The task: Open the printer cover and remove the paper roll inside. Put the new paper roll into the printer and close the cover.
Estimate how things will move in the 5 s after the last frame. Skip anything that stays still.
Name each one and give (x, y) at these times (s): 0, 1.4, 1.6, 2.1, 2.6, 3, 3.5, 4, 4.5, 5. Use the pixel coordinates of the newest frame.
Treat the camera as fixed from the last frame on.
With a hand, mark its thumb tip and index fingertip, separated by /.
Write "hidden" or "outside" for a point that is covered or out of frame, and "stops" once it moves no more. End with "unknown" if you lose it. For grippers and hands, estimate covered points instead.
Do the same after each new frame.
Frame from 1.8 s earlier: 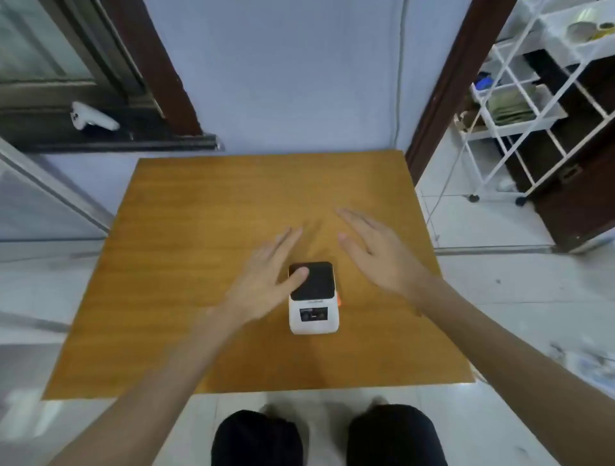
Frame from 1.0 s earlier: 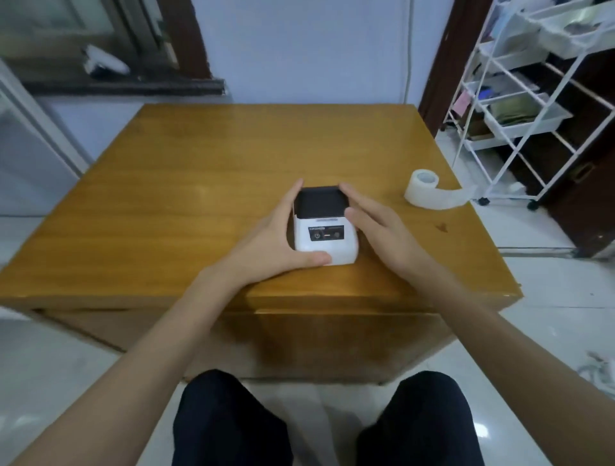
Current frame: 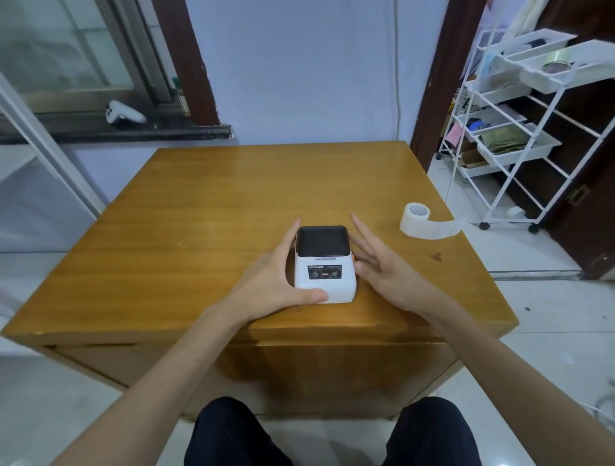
small white paper roll: hidden (319, 250) (319, 250) (318, 250) (366, 229) (389, 246) stops
right hand: (354, 264)/(351, 214) (348, 184)/(336, 219) (334, 219)/(336, 230) (321, 251)/(316, 245) (370, 224)/(367, 215) (403, 221)/(398, 219) (410, 216)/(422, 211) (402, 223)/(414, 206) (399, 233)/(410, 215) (403, 235)/(399, 208)

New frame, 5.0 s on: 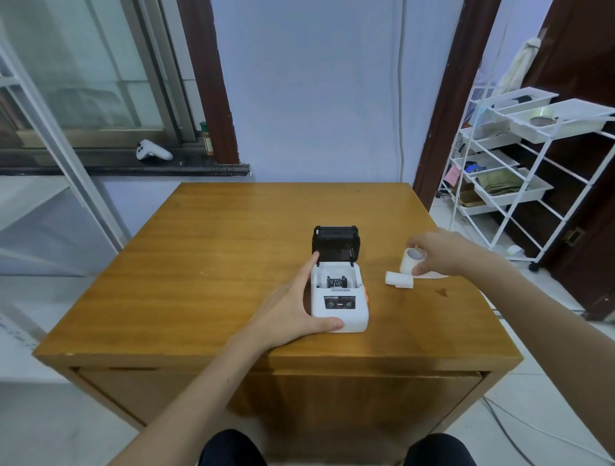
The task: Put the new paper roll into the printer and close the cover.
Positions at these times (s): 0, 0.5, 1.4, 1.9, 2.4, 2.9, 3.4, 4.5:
large white paper roll: (413, 261) (409, 262) (412, 263) (384, 255) (349, 267) (344, 273) (341, 272) (345, 276)
left hand: (344, 323)/(316, 251) (344, 324)/(316, 250) (343, 323)/(317, 250) (344, 324)/(318, 250) (345, 322)/(337, 274) (341, 321)/(333, 271) stops
right hand: (411, 271)/(406, 245) (414, 267)/(402, 249) (407, 257)/(406, 253) (389, 234)/(382, 244) (348, 264)/(345, 254) (344, 282)/(341, 265) (343, 267)/(338, 266) (346, 279)/(341, 264)

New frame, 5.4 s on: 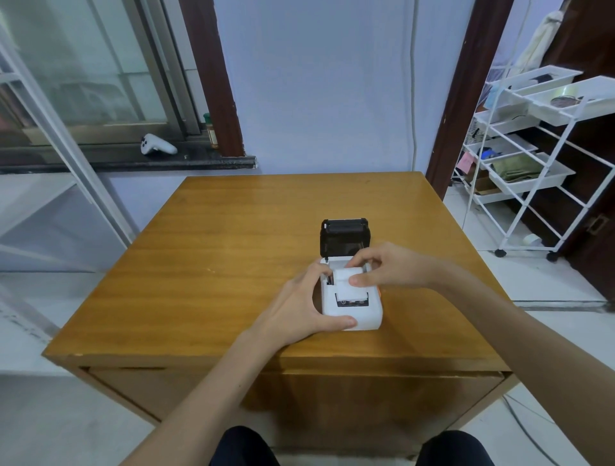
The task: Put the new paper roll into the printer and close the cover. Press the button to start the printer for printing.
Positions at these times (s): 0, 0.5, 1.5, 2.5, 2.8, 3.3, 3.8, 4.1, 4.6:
left hand: (354, 320)/(335, 274) (354, 320)/(336, 267) (356, 323)/(345, 266) (355, 323)/(339, 273) (356, 324)/(339, 268) (358, 325)/(338, 266) (358, 324)/(327, 246) stops
right hand: (349, 279)/(345, 272) (350, 279)/(350, 269) (368, 248)/(356, 244) (364, 273)/(359, 249) (366, 270)/(359, 249) (359, 301)/(360, 249) (367, 273)/(362, 246) stops

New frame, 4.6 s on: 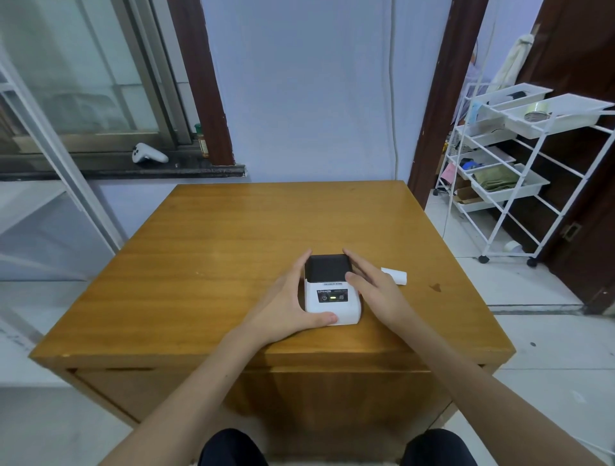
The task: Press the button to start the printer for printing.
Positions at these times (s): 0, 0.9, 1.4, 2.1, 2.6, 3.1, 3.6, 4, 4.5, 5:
right hand: (347, 273)/(344, 248) (347, 273)/(343, 248) (348, 273)/(343, 249) (340, 292)/(343, 248) (350, 272)/(341, 248) stops

